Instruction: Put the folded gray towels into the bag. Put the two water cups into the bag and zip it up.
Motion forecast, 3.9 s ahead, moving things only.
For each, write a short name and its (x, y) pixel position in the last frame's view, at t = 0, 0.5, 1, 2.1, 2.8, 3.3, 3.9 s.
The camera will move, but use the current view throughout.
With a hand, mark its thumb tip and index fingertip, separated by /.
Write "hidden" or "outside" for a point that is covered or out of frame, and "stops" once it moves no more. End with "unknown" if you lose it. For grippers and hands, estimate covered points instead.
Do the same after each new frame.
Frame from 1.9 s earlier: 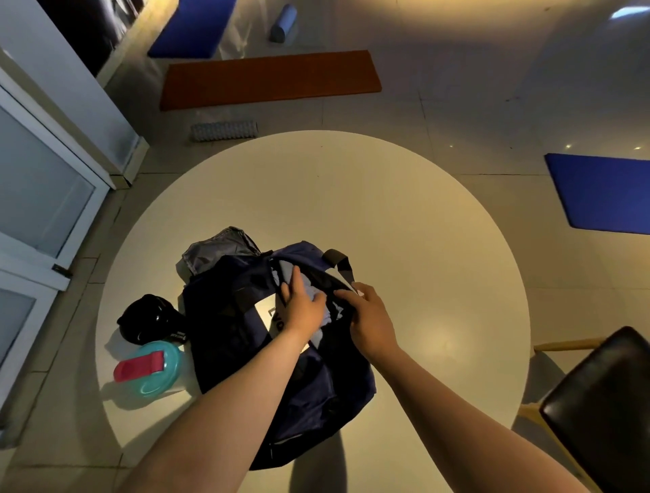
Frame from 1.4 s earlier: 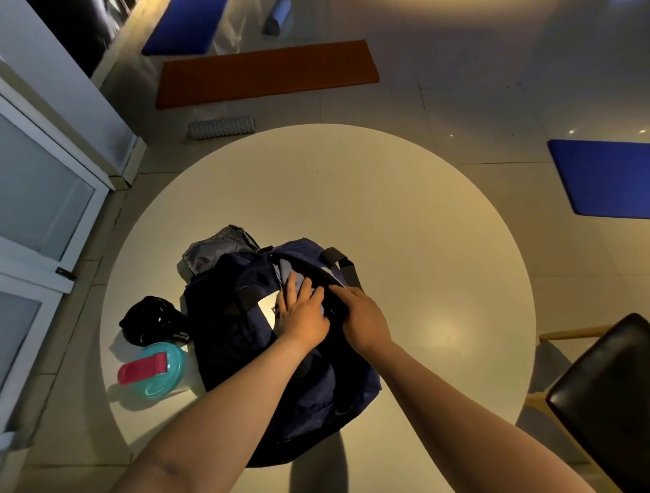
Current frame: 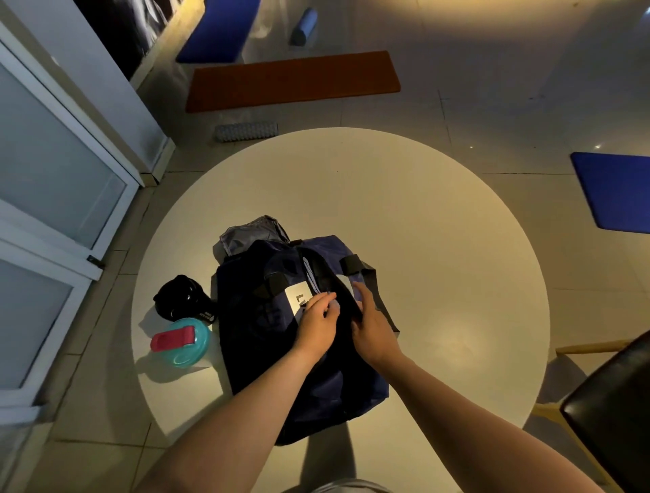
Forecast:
clear shaker cup with teal and pink lid: (187, 346) (187, 346) (187, 346) (194, 339) (212, 305) (229, 300) (383, 268)
black shaker cup: (186, 300) (186, 300) (186, 300) (186, 300) (187, 291) (200, 303) (343, 251)
left hand: (333, 303)/(334, 294) (347, 295)/(349, 301) (331, 329)/(332, 314) (190, 339)/(176, 328) (189, 309)/(158, 275) (209, 321)/(184, 288) (359, 273)/(336, 225)
right hand: (353, 319)/(352, 287) (357, 327)/(354, 305) (358, 347)/(358, 329) (196, 369)/(194, 316) (191, 313)/(210, 273) (210, 296)/(235, 265) (363, 272)/(397, 241)

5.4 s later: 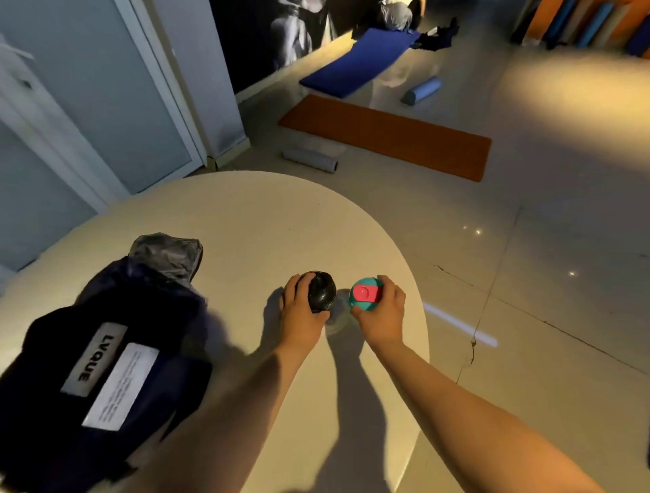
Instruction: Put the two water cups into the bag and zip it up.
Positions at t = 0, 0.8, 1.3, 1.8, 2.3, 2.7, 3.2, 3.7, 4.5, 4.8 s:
navy duffel bag: (107, 361) (107, 361) (113, 372) (112, 376) (147, 456) (151, 473) (142, 461) (149, 477) outside (165, 481)
left hand: (324, 317)/(312, 278) (262, 368)/(250, 347) (202, 403)/(183, 370) (185, 409)/(185, 396) outside outside outside outside outside outside
right hand: (350, 308)/(377, 279) (295, 345)/(281, 334) (211, 374)/(198, 372) (221, 387)/(212, 388) outside/(222, 492) outside/(250, 474) outside/(247, 456) outside outside outside

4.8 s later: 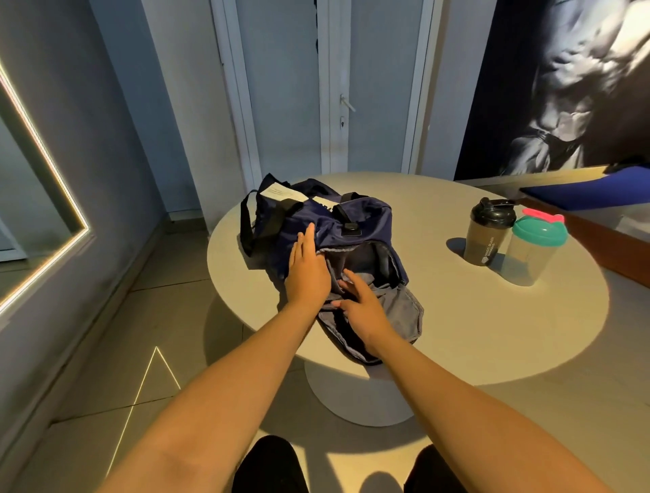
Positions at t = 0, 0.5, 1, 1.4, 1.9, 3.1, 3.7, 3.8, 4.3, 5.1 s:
clear shaker cup with teal and pink lid: (532, 248) (532, 248) (532, 248) (521, 253) (481, 274) (342, 279) (340, 261) (340, 266) (331, 271) (336, 266)
left hand: (316, 254)/(310, 223) (399, 271)/(417, 259) (467, 281)/(472, 265) (461, 276)/(467, 260) (451, 284)/(462, 266) (306, 248)/(317, 224) (310, 250)/(326, 235) (312, 260)/(325, 246) (312, 274)/(297, 257) (309, 270)/(311, 255)
right hand: (338, 303)/(341, 270) (434, 288)/(428, 271) (515, 276)/(560, 268) (499, 266)/(537, 259) (462, 292)/(491, 278) (332, 306)/(349, 281) (324, 274)/(343, 260) (321, 276)/(344, 265) (318, 283)/(348, 265) (323, 269)/(353, 252)

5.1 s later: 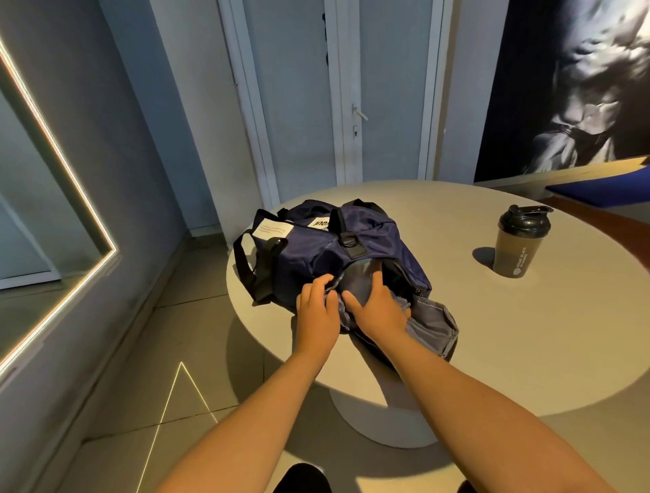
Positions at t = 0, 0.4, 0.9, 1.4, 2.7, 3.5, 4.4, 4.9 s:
navy duffel bag: (335, 259) (328, 265) (322, 265) (320, 266) (318, 263) stops
clear shaker cup with teal and pink lid: (357, 285) (342, 292) (331, 289) (330, 284) stops
black shaker cup: (520, 242) (520, 242) (520, 242) (520, 242) (520, 242) (496, 258) (370, 295) (362, 290)
left hand: (330, 291)/(331, 275) (346, 302)/(312, 274) (336, 316)/(341, 303) (336, 309)/(342, 281) (470, 289)/(478, 272) (485, 267)/(468, 251) (391, 320)/(347, 273) (380, 312)/(336, 267)
right hand: (344, 289)/(375, 269) (356, 317)/(369, 276) (355, 326)/(354, 306) (363, 323)/(370, 282) (512, 289)/(521, 276) (480, 273)/(505, 263) (402, 307)/(386, 293) (387, 273)/(373, 264)

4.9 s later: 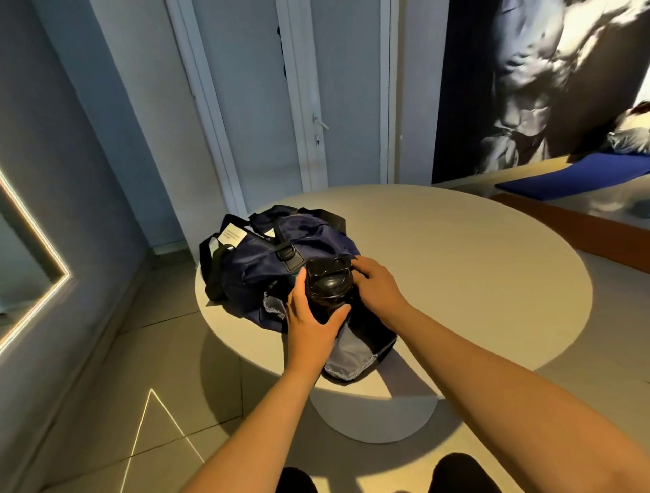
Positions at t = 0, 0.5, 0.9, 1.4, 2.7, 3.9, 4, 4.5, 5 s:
navy duffel bag: (284, 269) (292, 266) (289, 269) (289, 268) (290, 269) (291, 268) (291, 268) (291, 267) (289, 257)
black shaker cup: (329, 287) (342, 273) (341, 273) (336, 285) (330, 292) (323, 292) (323, 292) hidden hidden
left hand: (347, 306)/(304, 267) (356, 286)/(316, 249) (357, 276)/(316, 252) (347, 312)/(313, 288) (339, 307)/(335, 300) (318, 312)/(312, 287) (319, 317)/(312, 288) (268, 285)/(271, 275) (268, 260)/(278, 245)
right hand: (353, 270)/(339, 262) (359, 244)/(350, 251) (369, 257)/(356, 245) (367, 263)/(354, 248) (364, 288)/(352, 278) (338, 300)/(328, 282) (335, 301)/(327, 283) (322, 264)/(317, 256) (285, 242)/(286, 240)

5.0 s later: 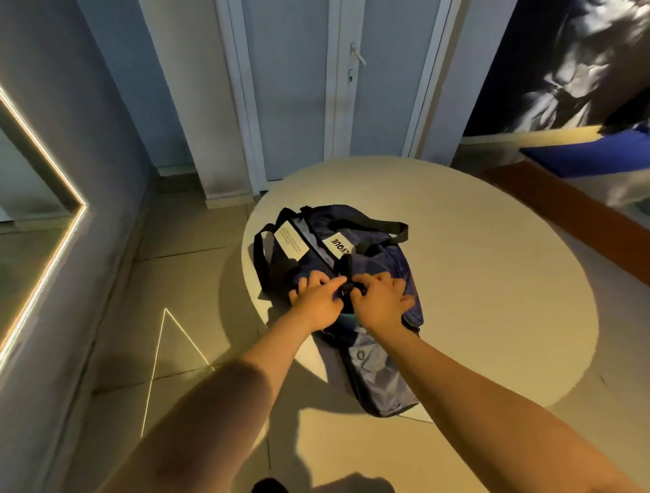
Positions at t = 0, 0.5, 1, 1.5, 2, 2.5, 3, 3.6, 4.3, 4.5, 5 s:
navy duffel bag: (343, 274) (321, 256) (333, 248) (336, 256) (330, 250) (324, 245) (323, 249) (328, 256) (326, 246) stops
left hand: (337, 296)/(343, 276) (271, 253)/(279, 241) (278, 212)/(289, 207) (291, 211)/(300, 209) (289, 213)/(306, 209) (299, 203)/(307, 200) (296, 205)/(309, 203) (297, 214)/(309, 214) (304, 197)/(308, 201) (305, 196)/(308, 199) (303, 194)/(307, 192)
right hand: (357, 286)/(354, 277) (309, 243)/(302, 240) (301, 209)/(297, 208) (295, 215)/(296, 217) (298, 208)/(302, 217) (306, 203)/(299, 210) (301, 212)/(302, 210) (298, 217)/(298, 213) (303, 203)/(304, 207) (310, 205)/(305, 207) (309, 210)/(308, 209)

